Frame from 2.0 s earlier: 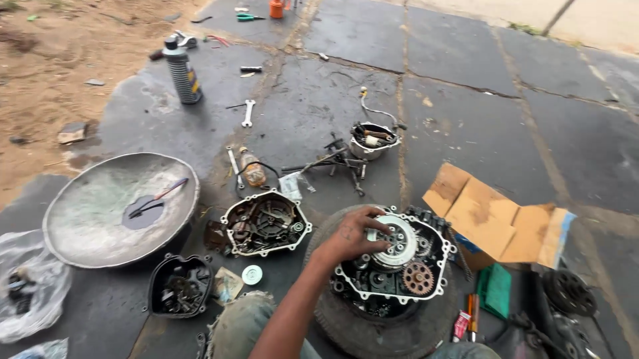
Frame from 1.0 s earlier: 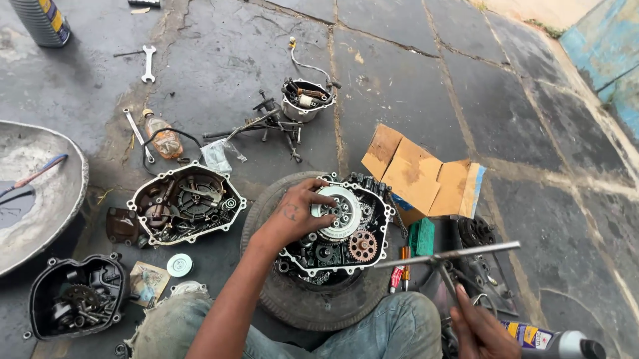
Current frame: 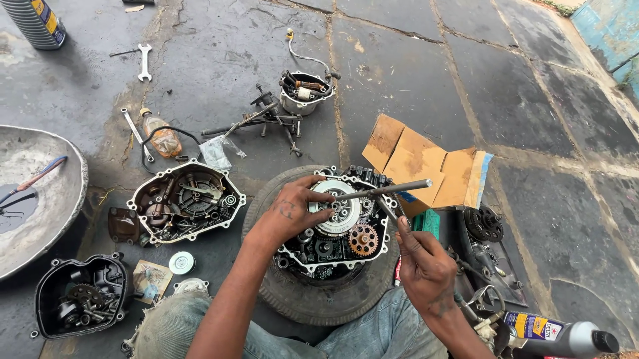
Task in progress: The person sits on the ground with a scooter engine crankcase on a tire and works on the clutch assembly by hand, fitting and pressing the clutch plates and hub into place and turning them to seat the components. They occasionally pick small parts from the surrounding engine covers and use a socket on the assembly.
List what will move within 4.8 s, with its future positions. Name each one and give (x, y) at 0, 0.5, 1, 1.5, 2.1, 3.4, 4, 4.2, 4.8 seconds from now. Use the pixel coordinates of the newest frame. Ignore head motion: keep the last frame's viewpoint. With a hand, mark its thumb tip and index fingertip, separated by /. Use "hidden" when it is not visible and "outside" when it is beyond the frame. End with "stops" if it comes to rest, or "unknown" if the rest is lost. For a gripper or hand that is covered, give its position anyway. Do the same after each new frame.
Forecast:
metal T-handle socket wrench: (391, 213) (388, 215) (380, 220) (377, 218) (387, 220) stops
right hand: (397, 241)/(398, 219) (397, 243)/(397, 220) (391, 244)/(389, 221) (386, 243)/(384, 221) (397, 246)/(396, 224) (396, 249)/(397, 223) (396, 247)/(397, 222) stops

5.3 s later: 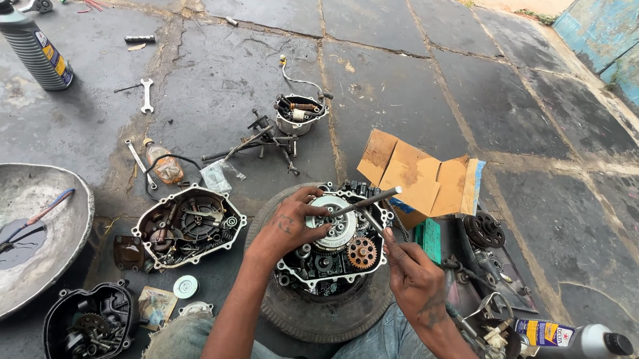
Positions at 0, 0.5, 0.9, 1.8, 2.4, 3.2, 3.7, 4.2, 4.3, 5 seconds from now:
metal T-handle socket wrench: (377, 225) (373, 226) (374, 230) (380, 232) (370, 230) (507, 310) hidden hidden hidden hidden
left hand: (329, 231)/(329, 215) (327, 232)/(328, 216) (327, 232)/(328, 213) (328, 230)/(328, 215) (328, 231)/(329, 218) (331, 231)/(332, 215) (328, 229)/(331, 213) (332, 227)/(333, 215) (333, 219)/(329, 213) (330, 214)/(327, 210)
right hand: (387, 253)/(385, 230) (386, 257)/(381, 233) (386, 255)/(384, 233) (390, 261)/(388, 236) (384, 257)/(379, 235) (486, 322)/(485, 303) unknown

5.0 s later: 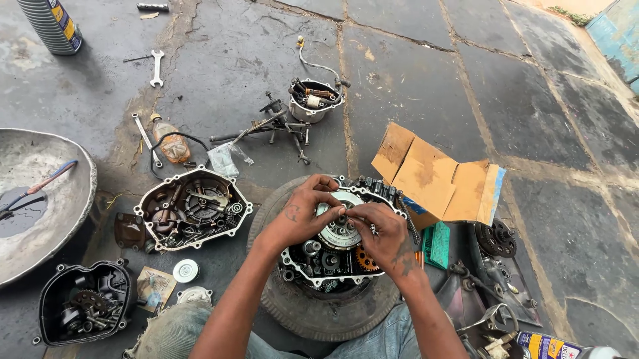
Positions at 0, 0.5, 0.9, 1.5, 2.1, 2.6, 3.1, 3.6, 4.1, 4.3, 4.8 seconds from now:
left hand: (342, 211)/(339, 207) (338, 221)/(345, 212) (340, 216)/(341, 211) (336, 219)/(341, 211) (336, 224)/(340, 212) (337, 222)/(339, 212) (338, 226)/(339, 212) (337, 226)/(340, 211) (338, 222)/(340, 211) (336, 221)/(340, 212) (336, 216)/(341, 209)

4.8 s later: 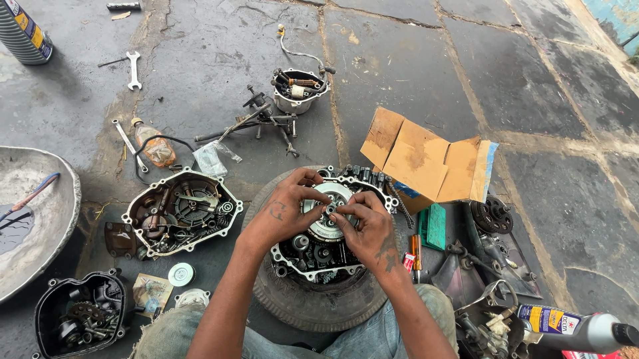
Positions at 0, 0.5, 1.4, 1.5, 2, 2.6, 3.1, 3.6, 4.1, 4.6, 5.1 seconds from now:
right hand: (332, 217)/(337, 209) (331, 217)/(338, 208) (335, 216)/(339, 208) (336, 216)/(339, 208) (338, 214)/(340, 206) (340, 213)/(338, 203) (340, 210)/(338, 201) (343, 210)/(335, 200) (341, 210)/(335, 200) (342, 210)/(333, 200) (341, 216)/(336, 201)

